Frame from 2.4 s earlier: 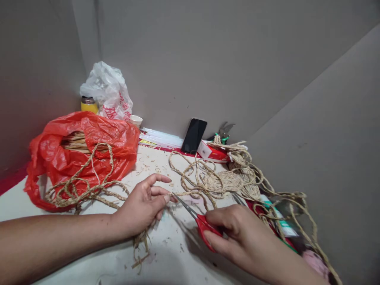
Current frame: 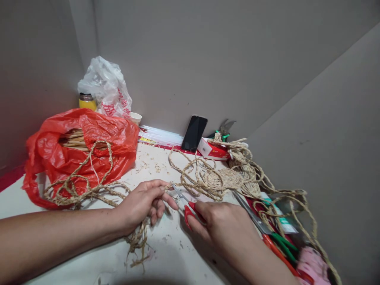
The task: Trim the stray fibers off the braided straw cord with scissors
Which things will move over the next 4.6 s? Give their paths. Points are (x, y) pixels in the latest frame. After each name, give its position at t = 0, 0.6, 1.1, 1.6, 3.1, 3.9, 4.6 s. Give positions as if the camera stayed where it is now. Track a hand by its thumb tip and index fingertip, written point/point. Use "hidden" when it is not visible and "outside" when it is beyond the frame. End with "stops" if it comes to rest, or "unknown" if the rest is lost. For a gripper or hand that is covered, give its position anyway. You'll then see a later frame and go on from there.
small red-handled scissors: (186, 205) (184, 207) (185, 205) (186, 207) (188, 207) (188, 206) (199, 193)
left hand: (169, 188)/(170, 190) (165, 188)/(162, 189) (173, 192)/(170, 193) (174, 196)/(173, 197) (175, 197)/(172, 195) (174, 196)/(172, 194) (170, 193)/(172, 191)
right hand: (192, 212)/(201, 222) (189, 217)/(200, 222) (190, 215)/(201, 224) (193, 215)/(203, 224) (195, 217)/(206, 224) (195, 216)/(206, 223) (200, 203)/(211, 216)

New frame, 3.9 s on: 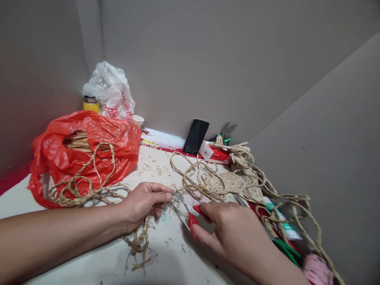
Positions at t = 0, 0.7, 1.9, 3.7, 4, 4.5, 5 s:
small red-handled scissors: (190, 210) (200, 196) (196, 192) hidden (298, 160) (273, 169) (196, 166)
braided straw cord: (178, 191) (174, 189) (177, 190) hidden (176, 196) (200, 199) (173, 190)
right hand: (197, 220)/(208, 227) (202, 206)/(213, 220) (187, 196)/(190, 211) unknown

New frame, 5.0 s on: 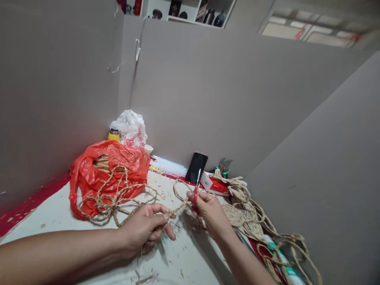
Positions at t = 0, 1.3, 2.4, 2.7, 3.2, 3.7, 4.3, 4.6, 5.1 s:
small red-handled scissors: (196, 192) (182, 254) (181, 256) (182, 256) (183, 250) (200, 226) (208, 221) (214, 222) (190, 248)
braided straw cord: (177, 211) (173, 224) (172, 229) (173, 230) (172, 226) (180, 233) (186, 241) (178, 225) (174, 222)
left hand: (172, 216)/(171, 217) (171, 231)/(167, 228) (169, 234)/(166, 231) (169, 234)/(166, 231) (170, 229)/(167, 228) (178, 237)/(174, 236) (184, 254)/(182, 264) (174, 229)/(174, 239) (170, 226)/(172, 228)
right hand: (188, 193)/(195, 205) (187, 263)/(196, 279) (187, 268)/(197, 284) (188, 267)/outside (186, 260)/(197, 279) (191, 226)/(191, 245) (198, 221)/(200, 235) (202, 225)/(210, 245) (195, 260)/(206, 273)

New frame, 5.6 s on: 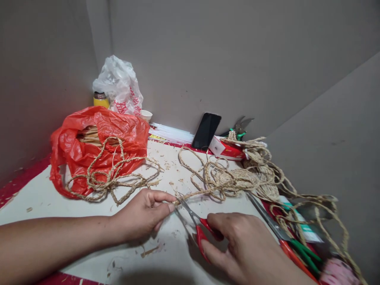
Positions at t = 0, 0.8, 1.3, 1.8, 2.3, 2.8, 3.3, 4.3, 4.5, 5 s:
small red-handled scissors: (198, 223) (200, 222) (194, 224) (194, 229) (192, 229) (199, 222) (196, 219) (199, 219) (200, 220) (201, 225)
braided straw cord: (179, 200) (178, 197) (178, 201) (178, 204) (179, 204) (176, 196) (177, 198) (175, 194) (174, 192) (174, 196)
left hand: (177, 206)/(178, 207) (177, 199)/(176, 205) (176, 210)/(176, 206) (172, 212)/(174, 210) (170, 208)/(174, 211) (170, 204)/(175, 202) (171, 206)/(177, 201) (171, 200)/(176, 197) (166, 195)/(175, 192) (169, 199)/(174, 192)
right hand: (205, 235)/(218, 247) (207, 231)/(220, 246) (201, 235)/(213, 242) (201, 240)/(214, 252) (199, 238)/(210, 251) (205, 231)/(219, 246) (201, 228)/(213, 243) (204, 230)/(218, 244) (206, 234)/(223, 247) (191, 240)/(220, 243)

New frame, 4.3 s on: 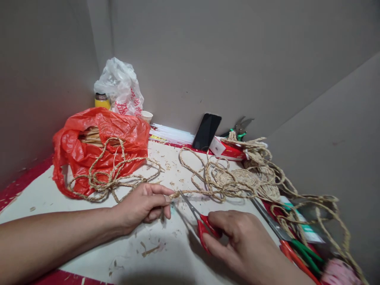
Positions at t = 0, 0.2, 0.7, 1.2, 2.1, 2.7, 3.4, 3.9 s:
small red-handled scissors: (199, 219) (201, 220) (202, 224) (205, 217) (261, 184) (244, 178) (200, 225) (195, 227)
braided straw cord: (176, 194) (175, 192) (175, 196) (177, 193) (212, 226) (183, 201) (180, 200) (180, 203)
left hand: (172, 200)/(177, 197) (167, 195)/(175, 192) (169, 199)/(175, 192) (170, 198)/(175, 191) (192, 240)/(192, 244) (178, 202)/(173, 209) (175, 203)/(172, 203) (175, 210)/(177, 208)
right hand: (205, 230)/(219, 244) (207, 234)/(224, 247) (191, 239)/(221, 242) (196, 227)/(218, 238) (253, 182)/(229, 179) (242, 173)/(223, 171) (207, 239)/(221, 250) (202, 238)/(212, 247)

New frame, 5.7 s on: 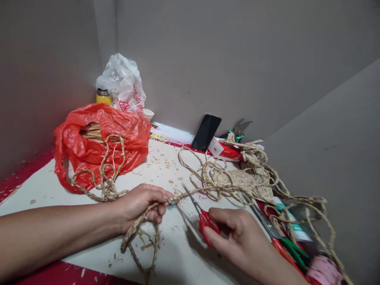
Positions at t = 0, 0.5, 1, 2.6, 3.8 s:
small red-handled scissors: (202, 215) (209, 218) hidden (191, 215) hidden
braided straw cord: (176, 198) (178, 192) (174, 186) (175, 192) (176, 192)
left hand: (170, 201)/(174, 200) (173, 198)/(173, 197) (170, 194)/(172, 189) (172, 199)/(171, 182) (166, 199)/(172, 181)
right hand: (204, 226)/(224, 242) (213, 231)/(234, 245) unknown

